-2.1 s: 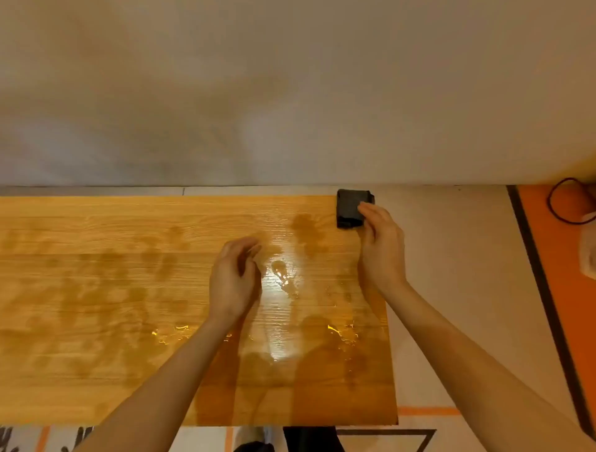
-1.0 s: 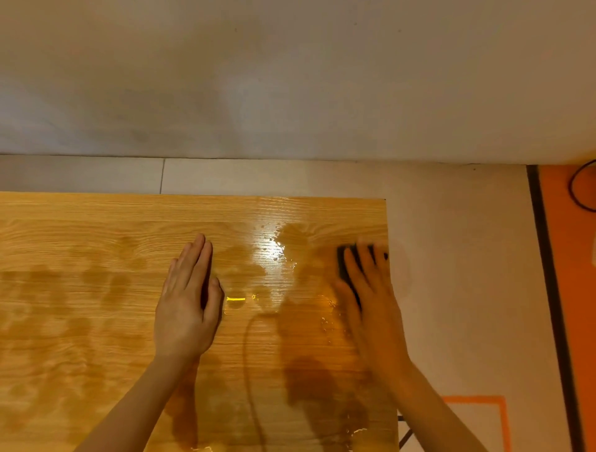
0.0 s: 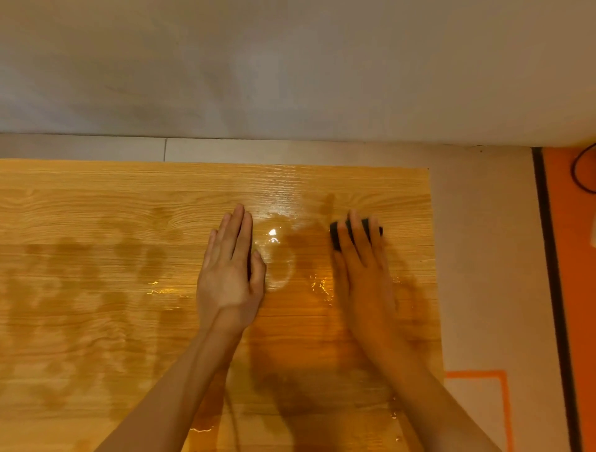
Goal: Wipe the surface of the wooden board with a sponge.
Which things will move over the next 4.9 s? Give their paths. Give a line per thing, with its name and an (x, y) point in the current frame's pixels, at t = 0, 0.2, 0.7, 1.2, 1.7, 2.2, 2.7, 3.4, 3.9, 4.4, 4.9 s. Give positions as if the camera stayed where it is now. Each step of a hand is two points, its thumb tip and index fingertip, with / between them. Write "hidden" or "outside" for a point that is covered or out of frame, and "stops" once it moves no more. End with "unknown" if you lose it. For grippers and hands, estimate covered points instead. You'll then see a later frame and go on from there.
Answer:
dark gray sponge: (356, 238) (341, 190) (318, 189) (364, 229) (380, 246) (414, 277) (355, 264) (304, 255) (331, 268) (351, 283) (374, 298)
left hand: (252, 249)/(242, 211) (252, 248)/(241, 211) (251, 246)/(239, 210) (251, 247)/(241, 210) (252, 245)/(240, 211) (253, 246)/(241, 212) (245, 325)/(236, 282) (248, 333)/(239, 292) stops
right hand: (337, 253)/(343, 220) (325, 204)/(328, 170) (303, 200)/(304, 169) (352, 242)/(359, 210) (365, 259)/(374, 229) (395, 287)/(411, 257) (343, 277)/(350, 244) (287, 265)/(296, 234) (316, 276)/(330, 245) (332, 292)/(342, 260) (356, 307)/(362, 275)

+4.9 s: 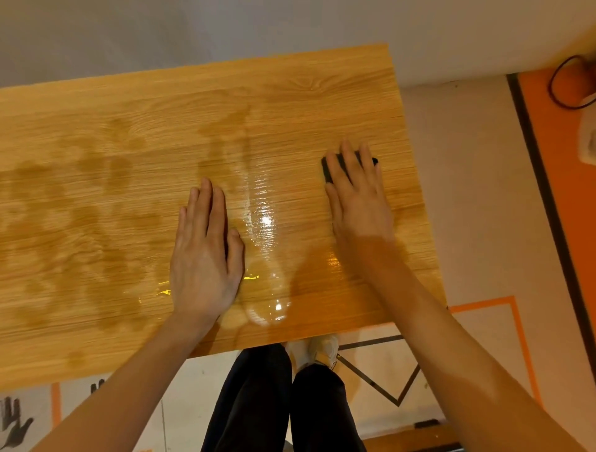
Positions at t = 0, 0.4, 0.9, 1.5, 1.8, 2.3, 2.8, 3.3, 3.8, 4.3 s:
dark gray sponge: (349, 171) (379, 167) (386, 213) (310, 245) (392, 231) (302, 309) (286, 304) (296, 287) (313, 298) (286, 331)
left hand: (229, 227)/(211, 188) (229, 226)/(211, 187) (227, 238)/(209, 196) (235, 263)/(217, 223) (234, 262)/(217, 223) (233, 263)/(215, 223) (232, 262)/(216, 224) (233, 261)/(215, 221) (231, 260)/(213, 220) (240, 285)/(223, 241)
right hand: (333, 184)/(334, 152) (366, 175)/(368, 144) (367, 223)/(379, 192) (290, 261)/(291, 226) (381, 244)/(384, 212) (295, 333)/(282, 295) (277, 324)/(269, 290) (281, 299)/(283, 266) (298, 311)/(299, 278) (280, 342)/(277, 306)

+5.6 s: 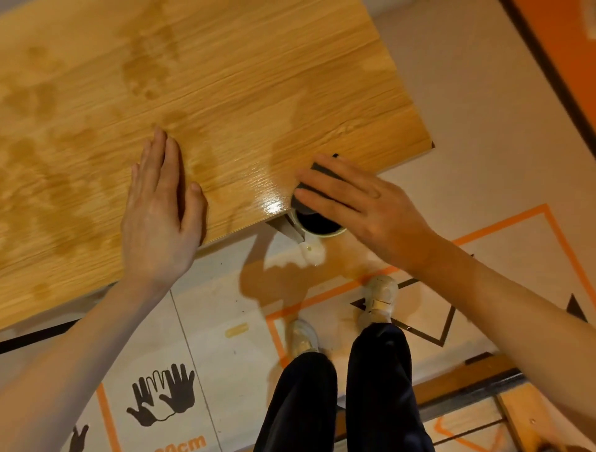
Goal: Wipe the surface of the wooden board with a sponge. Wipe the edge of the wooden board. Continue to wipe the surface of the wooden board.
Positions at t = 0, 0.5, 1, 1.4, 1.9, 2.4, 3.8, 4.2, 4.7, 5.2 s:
dark gray sponge: (319, 185) (414, 145) (430, 124) (388, 58) (360, 16) outside outside outside outside outside
left hand: (190, 179)/(164, 136) (233, 137)/(206, 94) (326, 51)/(305, 12) (325, 56)/(306, 19) (319, 58)/(304, 22) (324, 60)/(307, 23) outside outside outside (48, 47)/(30, 18)
right hand: (329, 196)/(305, 178) (419, 169)/(412, 130) (436, 115)/(420, 93) (398, 44)/(380, 31) outside outside outside outside outside outside

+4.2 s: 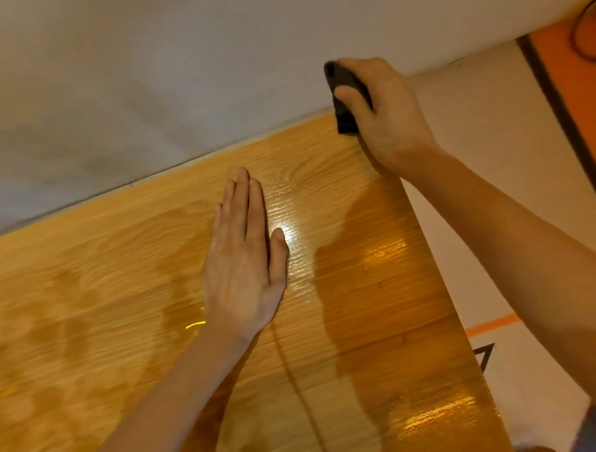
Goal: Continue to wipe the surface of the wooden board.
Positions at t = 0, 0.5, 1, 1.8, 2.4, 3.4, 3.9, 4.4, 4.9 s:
dark gray sponge: (346, 97) (223, 156) (194, 176) (93, 214) (237, 263) (157, 284) (119, 276) (86, 278) (78, 289)
left hand: (274, 224)/(247, 179) (271, 222)/(244, 179) (83, 291)/(64, 248) (60, 304)/(28, 268) (61, 302)/(31, 267) (58, 305)/(21, 271) (40, 354)/(13, 312) (45, 358)/(15, 315) (43, 360)/(15, 316)
right hand: (345, 80)/(338, 59) (205, 142)/(217, 149) (167, 151)/(193, 168) (72, 200)/(98, 212) (233, 286)/(224, 252) (151, 299)/(144, 263) (110, 294)/(107, 255) (77, 299)/(74, 259) (66, 309)/(65, 270)

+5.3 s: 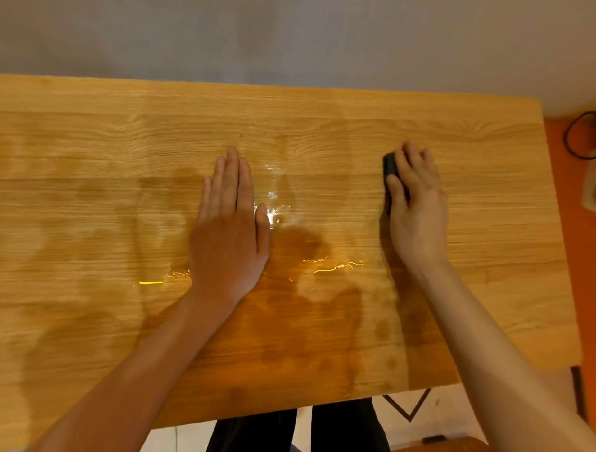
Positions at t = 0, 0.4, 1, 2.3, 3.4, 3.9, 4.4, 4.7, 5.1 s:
dark gray sponge: (400, 179) (355, 178) (340, 170) (365, 248) (520, 263) (500, 299) (377, 335) (422, 262) (370, 246)
left hand: (256, 201)/(235, 155) (254, 201)/(233, 158) (255, 199)/(234, 153) (270, 287)/(248, 242) (270, 288)/(250, 242) (263, 283)/(245, 239) (270, 287)/(248, 242) stops
right hand: (397, 175)/(404, 148) (351, 188)/(351, 160) (325, 175)/(327, 146) (364, 269)/(355, 246) (519, 262)/(515, 237) (486, 318)/(495, 287) (363, 363)/(365, 329) (400, 280)/(408, 244) (358, 258)/(350, 228)

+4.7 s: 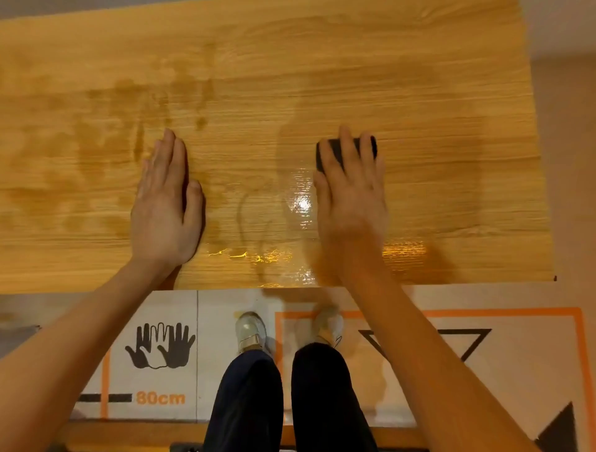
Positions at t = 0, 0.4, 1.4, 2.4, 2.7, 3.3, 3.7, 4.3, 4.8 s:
dark gray sponge: (346, 156) (286, 139) (258, 155) (326, 253) (231, 280) (282, 282) (273, 281) (233, 283) (66, 274)
left hand: (191, 178)/(172, 137) (190, 177)/(169, 138) (144, 226)/(132, 184) (146, 228)/(132, 186) (143, 231)/(132, 188) (141, 228)/(130, 186) (140, 228)/(129, 186) (54, 223)/(49, 177) (33, 219)/(28, 176)
right hand: (321, 176)/(330, 138) (271, 149)/(269, 124) (242, 161)/(250, 133) (325, 248)/(337, 216) (231, 281)/(218, 249) (274, 293)/(268, 263) (270, 288)/(269, 255) (230, 289)/(227, 254) (71, 289)/(59, 266)

